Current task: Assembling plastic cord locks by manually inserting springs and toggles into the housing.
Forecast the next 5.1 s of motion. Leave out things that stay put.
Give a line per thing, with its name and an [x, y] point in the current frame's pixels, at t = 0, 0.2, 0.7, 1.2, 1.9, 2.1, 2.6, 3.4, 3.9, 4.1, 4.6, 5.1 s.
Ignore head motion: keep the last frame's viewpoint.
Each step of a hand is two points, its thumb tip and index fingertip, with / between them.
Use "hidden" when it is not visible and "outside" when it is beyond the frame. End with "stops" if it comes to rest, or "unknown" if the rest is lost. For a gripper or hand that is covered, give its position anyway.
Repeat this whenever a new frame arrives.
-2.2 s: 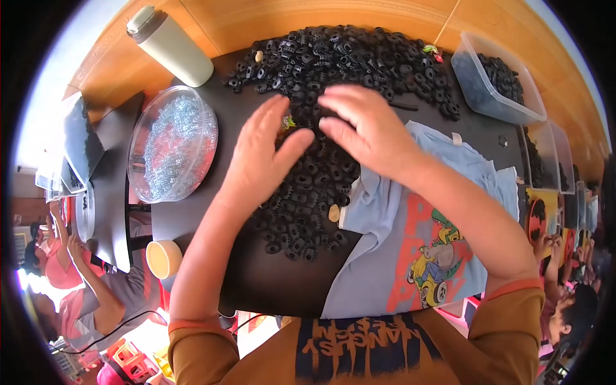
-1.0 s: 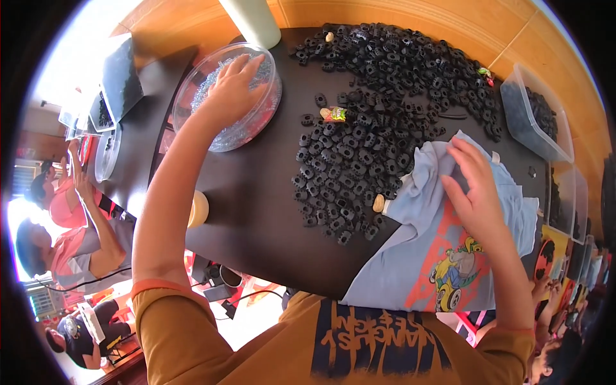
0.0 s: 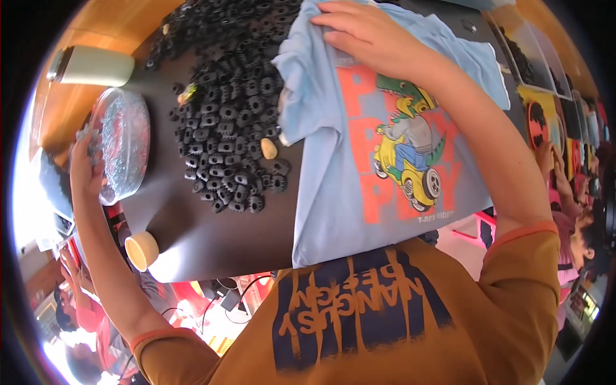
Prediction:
handful of small metal springs: [91, 142] [84, 151] [332, 65] [391, 63] [367, 94] [363, 92] [354, 79] [359, 70] [364, 96] [388, 102] [391, 104] [413, 100]
left hand: [87, 132]/[92, 131] [80, 138]/[87, 134] [368, 27]/[367, 25] [427, 60]/[406, 60] [390, 75]/[387, 62] [375, 77]/[370, 66] [367, 60]/[357, 52] [364, 33]/[352, 29] [384, 90]/[398, 70] [388, 110]/[414, 91] [373, 151]/[401, 118] [406, 147]/[433, 115]
right hand: [333, 36]/[321, 18] [336, 29]/[322, 17] [427, 47]/[382, 42] [437, 36]/[413, 38] [545, 141]/[529, 120] [537, 196]/[539, 176] [421, 236]/[418, 233] [379, 260]/[378, 261] [389, 260]/[386, 258] [397, 253]/[393, 251] stops

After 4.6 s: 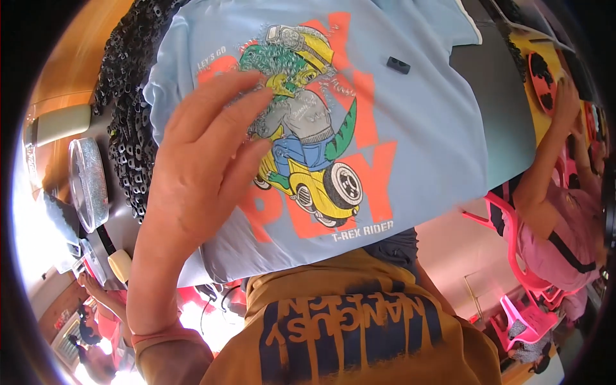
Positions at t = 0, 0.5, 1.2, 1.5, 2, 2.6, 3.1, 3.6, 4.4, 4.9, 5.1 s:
handful of small metal springs: [284, 85] [298, 71] [299, 76] [302, 103] stops
black plastic cord lock housing: hidden hidden hidden hidden hidden hidden [147, 166] [168, 72] [215, 73] hidden hidden
left hand: [253, 154]/[274, 103] [292, 140]/[318, 82] [293, 182]/[303, 124] [191, 210]/[180, 197] [167, 173]/[156, 164] [161, 169]/[153, 160] [132, 187]/[136, 169] [135, 224]/[126, 212] [144, 161]/[138, 134] [174, 220]/[165, 205] [208, 197]/[204, 176]
right hand: [403, 240]/[394, 237] [399, 239]/[394, 236] [408, 228]/[405, 224] [506, 209]/[503, 199] [138, 134]/[134, 125] [169, 134]/[160, 130] [162, 179]/[151, 153] [168, 86]/[171, 71] [220, 79]/[219, 70] [152, 55]/[162, 42] [162, 16]/[176, 12]

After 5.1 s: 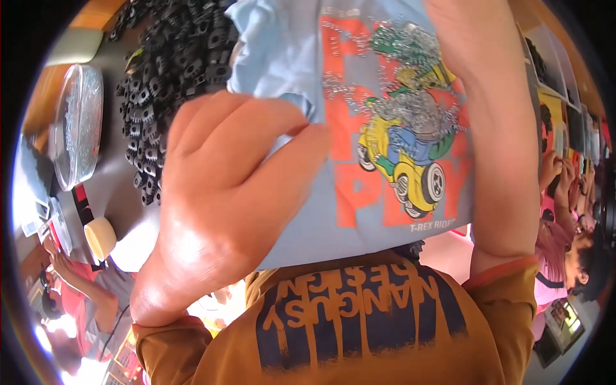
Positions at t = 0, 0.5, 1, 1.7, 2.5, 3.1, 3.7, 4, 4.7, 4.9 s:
black plastic cord lock housing: hidden hidden hidden [290, 2] outside outside outside [284, 5] [259, 89] [259, 105]
small black plastic toggle: hidden hidden hidden hidden hidden hidden hidden hidden [191, 90] [224, 101]
small metal coil spring: hidden hidden hidden [231, 25] hidden hidden hidden hidden [256, 89] hidden
left hand: [283, 163]/[304, 135] [323, 135]/[347, 116] [337, 137]/[360, 122] [199, 57]/[216, 16] [236, 77]/[250, 38] [209, 215]/[200, 198] [192, 180]/[192, 164] [183, 178]/[175, 166] [169, 108]/[190, 67] [200, 121]/[220, 81]
right hand: outside outside outside [299, 41]/outside [322, 42]/[301, 17] [330, 1]/outside [317, 2]/outside [284, 30]/[280, 15] [269, 126]/[249, 91] [269, 140]/[248, 108]

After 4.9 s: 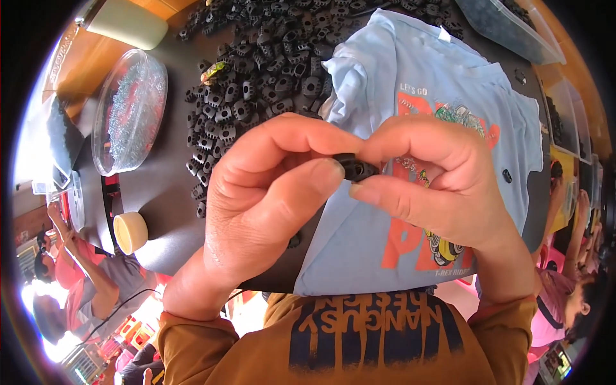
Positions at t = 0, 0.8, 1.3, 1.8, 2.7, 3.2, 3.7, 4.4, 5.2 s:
black plastic cord lock housing: [363, 170] [359, 172] [363, 177] [355, 176] [342, 178] hidden hidden hidden hidden
black plastic cord lock housing: hidden hidden hidden hidden hidden hidden hidden [369, 114] [404, 110]
left hand: [323, 174]/[339, 142] [322, 175]/[324, 155] [321, 182]/[334, 161] [336, 204]/[350, 144] [337, 179]/[337, 145] [361, 213]/[390, 179] [391, 309]/[389, 302] [382, 283]/[395, 279] [386, 175]/[405, 165]
right hand: [365, 198]/[356, 171] [362, 189]/[354, 166] [364, 192]/[357, 175] [361, 196]/[351, 179] [355, 173]/[330, 170] unknown

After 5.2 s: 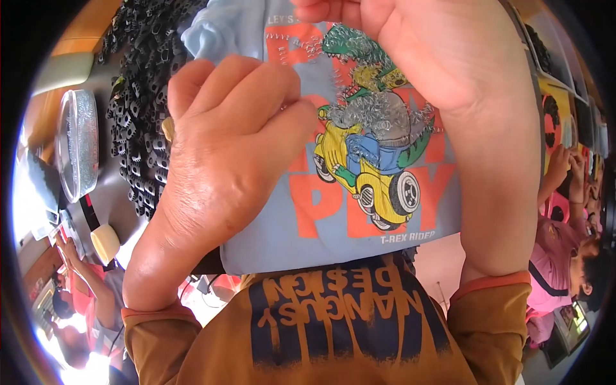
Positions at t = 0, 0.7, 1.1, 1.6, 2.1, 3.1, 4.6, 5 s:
black plastic cord lock housing: [230, 47] [270, 21] [244, 64] [246, 69] [254, 65] [258, 93] outside [290, 35]
small metal coil spring: hidden [254, 110] [204, 85] [217, 91] [228, 95] [229, 97] outside [289, 22]
left hand: [286, 127]/[303, 109] [236, 124]/[245, 111] [189, 107]/[207, 83] [192, 109]/[213, 90] [207, 110]/[211, 75] [209, 115]/[219, 81] [187, 196]/[178, 187] [191, 193]/[182, 179]
right hand: outside [273, 31]/[263, 23] [245, 84]/[239, 63] [239, 99]/[239, 71] [248, 98]/[246, 70] [267, 131]/[253, 80] [354, 5]/[311, 1] [298, 57]/[274, 37]

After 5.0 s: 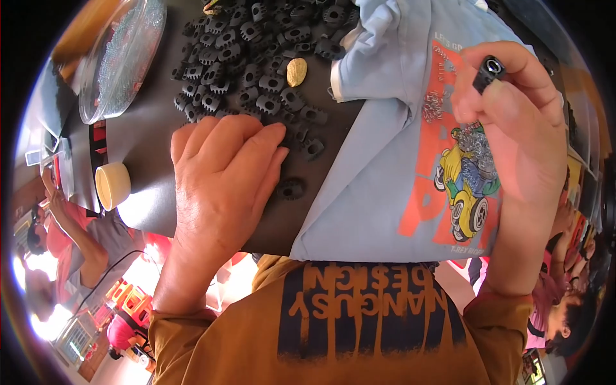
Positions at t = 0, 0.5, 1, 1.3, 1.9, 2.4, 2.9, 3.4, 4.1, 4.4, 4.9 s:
black plastic cord lock housing: [488, 73] [437, 120] [424, 130] [420, 129] [417, 104] [420, 124] hidden hidden hidden hidden hidden
small metal coil spring: [493, 65] [433, 117] hidden hidden hidden hidden hidden hidden hidden hidden hidden
small black plastic toggle: [310, 140] [393, 137] [421, 115] [406, 128] hidden hidden hidden hidden hidden hidden hidden
black plastic cord lock housing: hidden hidden hidden hidden hidden hidden hidden hidden [289, 98] [369, 75] [450, 118]
left hand: [269, 153]/[275, 134] [361, 147]/[371, 117] [404, 109]/[401, 87] [371, 126]/[400, 106] [381, 136]/[410, 63] [389, 127]/[417, 94] [383, 161]/[435, 141] [405, 303]/[420, 296] [407, 294]/[405, 287] [394, 272]/[409, 260] [260, 146]/[265, 122]
right hand: [496, 96]/[461, 58] [442, 152]/[431, 112] [427, 166]/[422, 127] [419, 163]/[421, 130] [421, 143]/[416, 113] [420, 143]/[411, 126] unknown

